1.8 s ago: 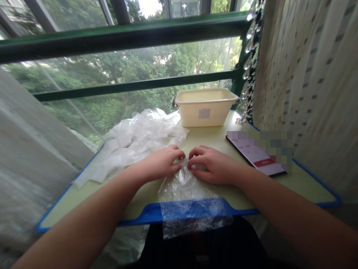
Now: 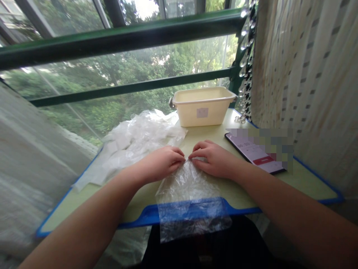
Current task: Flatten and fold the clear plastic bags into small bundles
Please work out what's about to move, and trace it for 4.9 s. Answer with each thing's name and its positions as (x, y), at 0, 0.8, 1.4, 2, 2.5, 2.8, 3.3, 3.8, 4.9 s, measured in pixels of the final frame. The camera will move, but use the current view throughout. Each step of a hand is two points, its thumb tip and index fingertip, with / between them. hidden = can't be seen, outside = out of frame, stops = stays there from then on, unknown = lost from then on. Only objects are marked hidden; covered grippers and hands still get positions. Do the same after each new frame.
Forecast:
clear plastic bag: (191, 199) (187, 200) (187, 201) (182, 205) (183, 205) (182, 198) (182, 179) (188, 176) (188, 173)
left hand: (183, 164)/(188, 166) (180, 161)/(187, 163) (171, 179)/(175, 161) (167, 182)/(172, 162) (180, 178)/(176, 169) (178, 167)/(177, 165) (179, 153)/(176, 152) (180, 153)/(178, 151) (182, 156)/(180, 156)
right hand: (194, 161)/(189, 160) (195, 174)/(188, 176) (193, 182)/(185, 181) (198, 182)/(185, 176) (203, 173)/(203, 169) (201, 171)/(203, 165) (200, 160)/(197, 153) (204, 147)/(201, 146) (199, 158)/(196, 142)

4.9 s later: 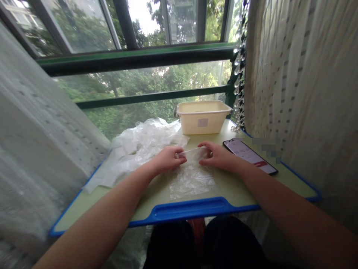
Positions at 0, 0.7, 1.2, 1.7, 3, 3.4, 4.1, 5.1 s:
clear plastic bag: (192, 176) (192, 176) (194, 174) (193, 174) (193, 175) (194, 176) (196, 173) (195, 166)
left hand: (187, 160)/(184, 160) (188, 160)/(185, 160) (187, 160)/(184, 160) (185, 159)/(184, 159) (189, 163)/(188, 163) (189, 166)/(189, 163) (186, 174)/(190, 163) (180, 163)/(192, 167)
right hand: (201, 162)/(198, 148) (202, 161)/(200, 155) (203, 158)/(200, 157) (203, 158)/(196, 158) (202, 167)/(195, 160) (203, 161)/(201, 163) (204, 159)/(201, 160) (203, 152)/(199, 153)

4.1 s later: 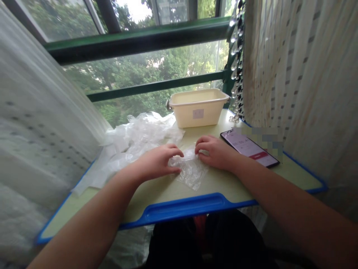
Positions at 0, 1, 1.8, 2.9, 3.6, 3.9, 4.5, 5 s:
clear plastic bag: (191, 169) (190, 161) (182, 160) (182, 163) (183, 165) (184, 165) (184, 161) (176, 163)
left hand: (180, 170)/(184, 159) (174, 160)/(187, 163) (168, 162)/(170, 153) (174, 165)/(176, 167) (175, 169)/(171, 175) (179, 176)/(174, 178) (179, 176)/(181, 172) (160, 174)/(153, 168)
right hand: (200, 154)/(196, 155) (199, 146)/(195, 148) (198, 155)/(194, 157) (197, 159)/(193, 162) (193, 172)/(193, 175) (192, 169)/(191, 170) (192, 166)/(189, 168) (192, 163)/(190, 166)

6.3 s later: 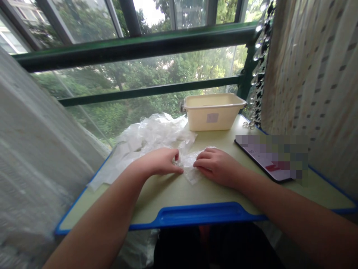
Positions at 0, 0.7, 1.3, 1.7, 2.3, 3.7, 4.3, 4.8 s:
left hand: (183, 172)/(176, 162) (179, 168)/(180, 160) (179, 165)/(179, 161) (179, 165)/(177, 163) (181, 164)/(180, 160) (180, 199)/(184, 186) (182, 192)/(187, 180) (173, 186)/(182, 178)
right hand: (199, 167)/(195, 169) (202, 175)/(196, 178) (212, 169)/(206, 170) (206, 174)/(197, 170) (197, 172)/(192, 169) (193, 176)/(198, 177) (191, 177)/(194, 179) (191, 178)/(192, 179)

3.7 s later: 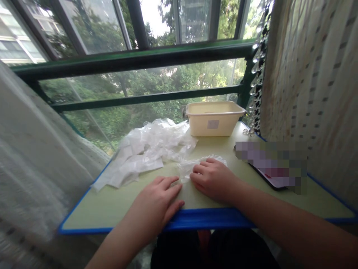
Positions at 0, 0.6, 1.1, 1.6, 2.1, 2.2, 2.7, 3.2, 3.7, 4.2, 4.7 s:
clear plastic bag: (189, 169) (188, 167) (185, 168) (185, 169) (191, 178) (190, 178) (204, 185) (200, 182) (200, 183) (198, 184) (195, 181)
left hand: (181, 202)/(184, 190) (182, 195)/(188, 184) (174, 190)/(182, 182) (180, 192)/(186, 189) (179, 192)/(180, 195) (180, 191)/(177, 196) (207, 171)/(208, 159) (201, 188)/(195, 164) (194, 187)/(192, 168) (189, 190)/(191, 170) (178, 172)/(179, 172)
right hand: (194, 180)/(198, 182) (191, 182)/(194, 184) (191, 183)/(192, 184) (192, 184)/(188, 181) (199, 172)/(189, 161) (199, 174)/(190, 162) stops

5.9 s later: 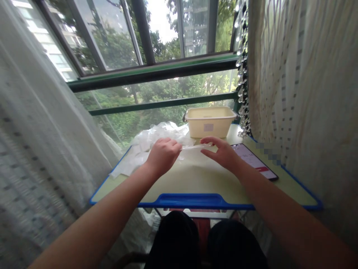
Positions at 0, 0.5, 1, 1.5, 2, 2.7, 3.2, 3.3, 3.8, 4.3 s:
clear plastic bag: (191, 153) (190, 161) (188, 157) (191, 148) (192, 151) (196, 150) (197, 148) (196, 148) (181, 155) (179, 174)
left hand: (180, 150)/(177, 153) (177, 161)/(176, 164) (190, 174)/(190, 174) (198, 172)/(190, 156) (201, 171)/(195, 161) (179, 145)/(181, 139) (184, 144)/(181, 135) (184, 145)/(180, 133) (172, 139)/(178, 138) (175, 164)/(181, 153)
right hand: (202, 150)/(201, 143) (201, 158)/(197, 159) (201, 152)/(201, 152) (204, 146)/(204, 144) (205, 146)/(204, 144) (208, 143)/(208, 144) (210, 140)/(214, 139) (211, 142)/(215, 144) (203, 168)/(197, 170) (199, 179)/(188, 158)

